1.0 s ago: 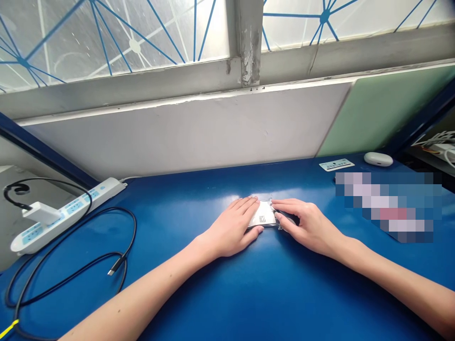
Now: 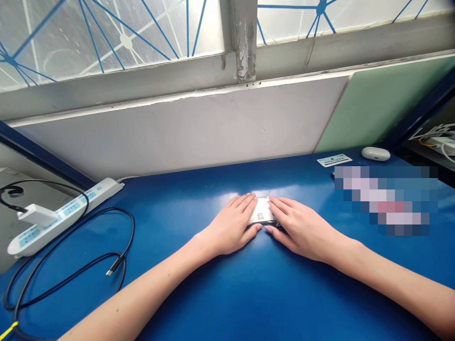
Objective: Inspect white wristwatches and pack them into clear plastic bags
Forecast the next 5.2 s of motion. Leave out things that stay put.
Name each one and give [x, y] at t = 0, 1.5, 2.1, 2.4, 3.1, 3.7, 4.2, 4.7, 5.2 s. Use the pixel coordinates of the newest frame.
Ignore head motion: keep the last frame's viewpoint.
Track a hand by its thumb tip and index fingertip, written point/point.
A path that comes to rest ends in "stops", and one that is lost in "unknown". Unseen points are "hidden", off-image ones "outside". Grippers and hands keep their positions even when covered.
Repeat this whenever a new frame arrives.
clear plastic bag with white card and round tag: [260, 209] [260, 210] [263, 208] [263, 210] [267, 217] stops
left hand: [262, 227]/[261, 203] [262, 227]/[261, 203] [258, 222]/[261, 203] [258, 224]/[261, 200] [265, 246]/[257, 186] [268, 246]/[261, 196] [263, 243]/[255, 195] stops
right hand: [268, 227]/[265, 206] [275, 222]/[261, 212] [282, 202]/[268, 196] [281, 204]/[273, 203] [276, 196]/[268, 194] [279, 235]/[266, 194] [280, 232]/[267, 191] [284, 237]/[269, 191] [286, 235]/[270, 189]

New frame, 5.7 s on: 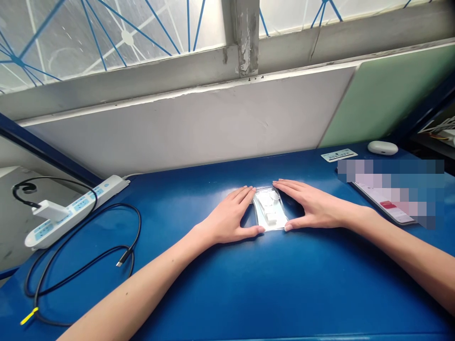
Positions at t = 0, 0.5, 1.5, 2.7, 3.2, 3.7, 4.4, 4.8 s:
right hand: [288, 230]/[272, 184] [287, 228]/[272, 183] [288, 221]/[273, 189] [296, 221]/[279, 188] [296, 221]/[279, 188] [298, 220]/[280, 186] [285, 195]/[282, 190] [283, 199]/[280, 194]

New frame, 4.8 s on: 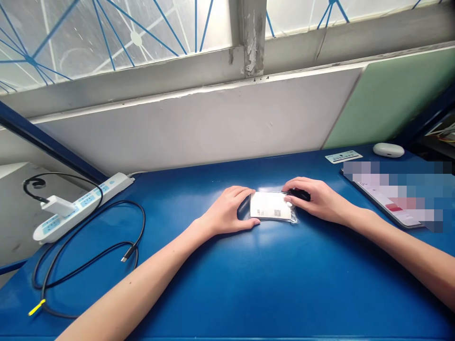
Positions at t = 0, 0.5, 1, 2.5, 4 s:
right hand: [287, 199]/[284, 194] [288, 220]/[277, 194] [279, 215]/[275, 194] [290, 206]/[286, 209] [280, 210]/[275, 205]

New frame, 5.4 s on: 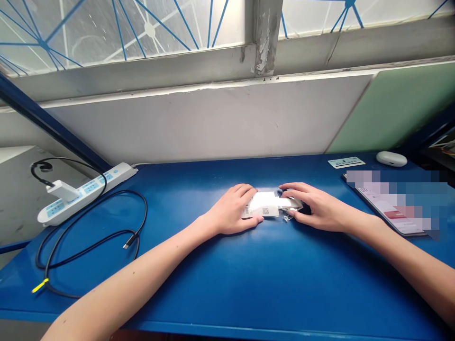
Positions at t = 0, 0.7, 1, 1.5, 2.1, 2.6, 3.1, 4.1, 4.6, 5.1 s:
white wristwatch: [287, 203] [292, 191] [298, 189] [294, 188] [289, 194] [274, 151] [268, 168] stops
left hand: [262, 220]/[261, 196] [259, 219]/[259, 194] [261, 221]/[260, 187] [262, 211]/[269, 186] [270, 201]/[273, 200] [273, 175]/[279, 188] [280, 189]/[290, 201] [282, 188]/[290, 207] [280, 189]/[291, 206] [276, 190]/[289, 209]
right hand: [291, 213]/[281, 202] [296, 197]/[289, 189] [297, 193]/[293, 168] [297, 193]/[288, 177] [290, 198]/[280, 189] [269, 154]/[269, 146] [261, 162]/[248, 168] [258, 170]/[249, 163] [259, 167]/[247, 170] [260, 166]/[249, 166]

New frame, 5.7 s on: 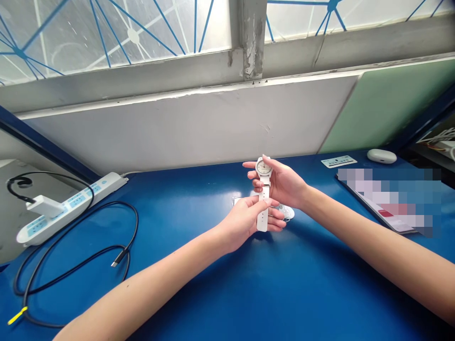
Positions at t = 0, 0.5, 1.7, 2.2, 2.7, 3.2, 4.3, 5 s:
white wristwatch: [264, 168] [261, 167] [263, 168] [268, 165] [281, 155] [265, 168] [261, 181] [266, 183]
left hand: [276, 200]/[279, 207] [274, 203]/[275, 199] [273, 199]/[280, 206] [271, 198]/[282, 206] [235, 177]/[269, 192] [261, 185]/[269, 184] [280, 196]/[286, 205] [279, 196]/[285, 212]
right hand: [261, 157]/[246, 164] [259, 160]/[248, 163] [259, 162]/[244, 166] [257, 168]/[246, 164] [284, 145]/[274, 146] [262, 153]/[257, 161] [254, 165]/[245, 169] [263, 154]/[240, 166]

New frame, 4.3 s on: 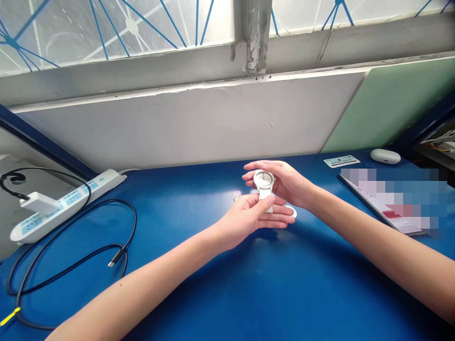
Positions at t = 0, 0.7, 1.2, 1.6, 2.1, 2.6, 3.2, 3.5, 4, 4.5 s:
white wristwatch: [264, 180] [269, 182] [268, 183] [266, 182] [267, 190] [278, 193] [277, 199] [289, 197] [279, 205] [276, 203]
left hand: [284, 195]/[289, 205] [283, 195]/[288, 212] [277, 193]/[286, 213] [276, 191]/[283, 208] [263, 196]/[264, 196] [258, 223]/[255, 194] [257, 227]/[257, 199] [253, 220]/[254, 197] stops
right hand: [256, 163]/[247, 168] [266, 151]/[242, 164] [268, 151]/[243, 162] [266, 153]/[243, 161] [276, 195]/[266, 184] [288, 200]/[280, 192] [289, 207]/[277, 198] [299, 201]/[290, 195] [289, 213]/[274, 203] [288, 211]/[276, 205]

